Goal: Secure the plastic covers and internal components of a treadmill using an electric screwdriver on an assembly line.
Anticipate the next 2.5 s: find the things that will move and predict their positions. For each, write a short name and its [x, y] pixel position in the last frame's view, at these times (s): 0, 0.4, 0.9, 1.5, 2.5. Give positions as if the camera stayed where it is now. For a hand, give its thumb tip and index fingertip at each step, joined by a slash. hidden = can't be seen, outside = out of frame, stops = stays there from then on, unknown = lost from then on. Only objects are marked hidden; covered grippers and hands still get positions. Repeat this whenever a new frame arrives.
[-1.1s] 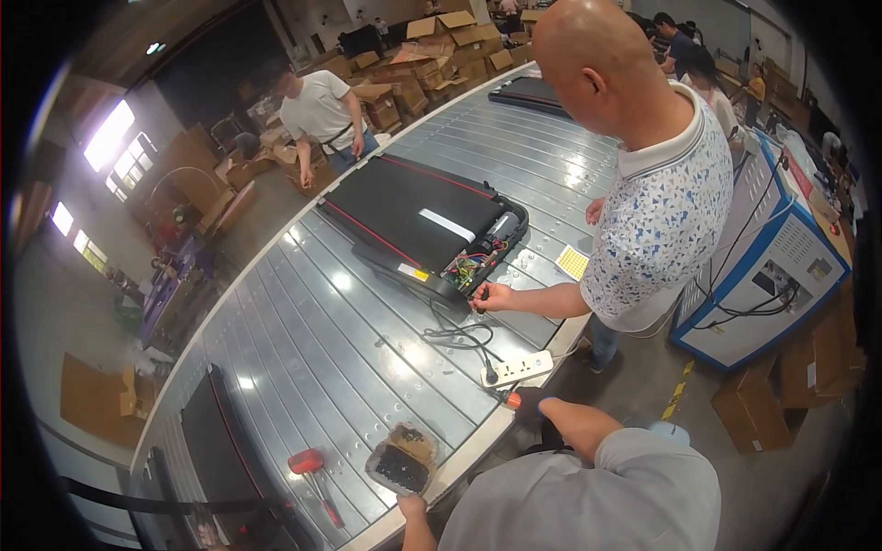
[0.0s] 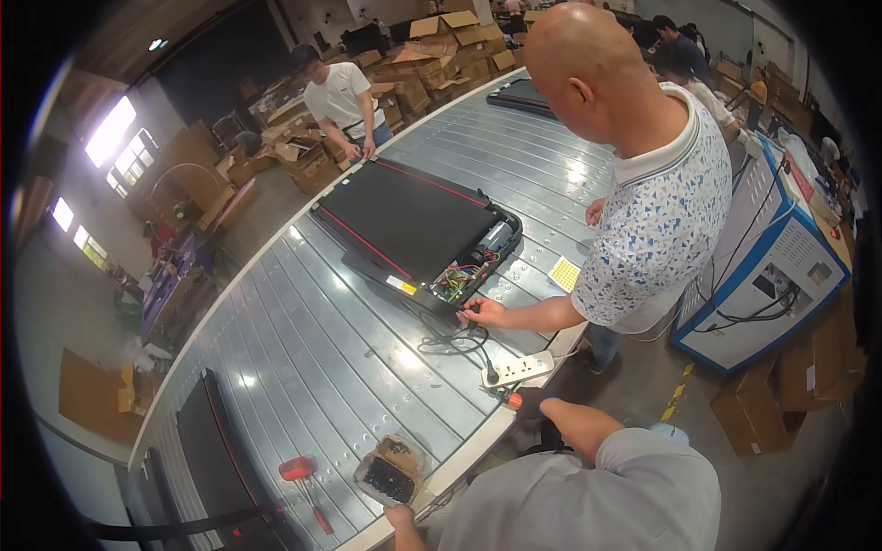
left hand: [395, 504]/[389, 499] [393, 506]/[389, 503] [393, 499]/[386, 497] [395, 503]/[388, 500] [411, 497]/[410, 503]

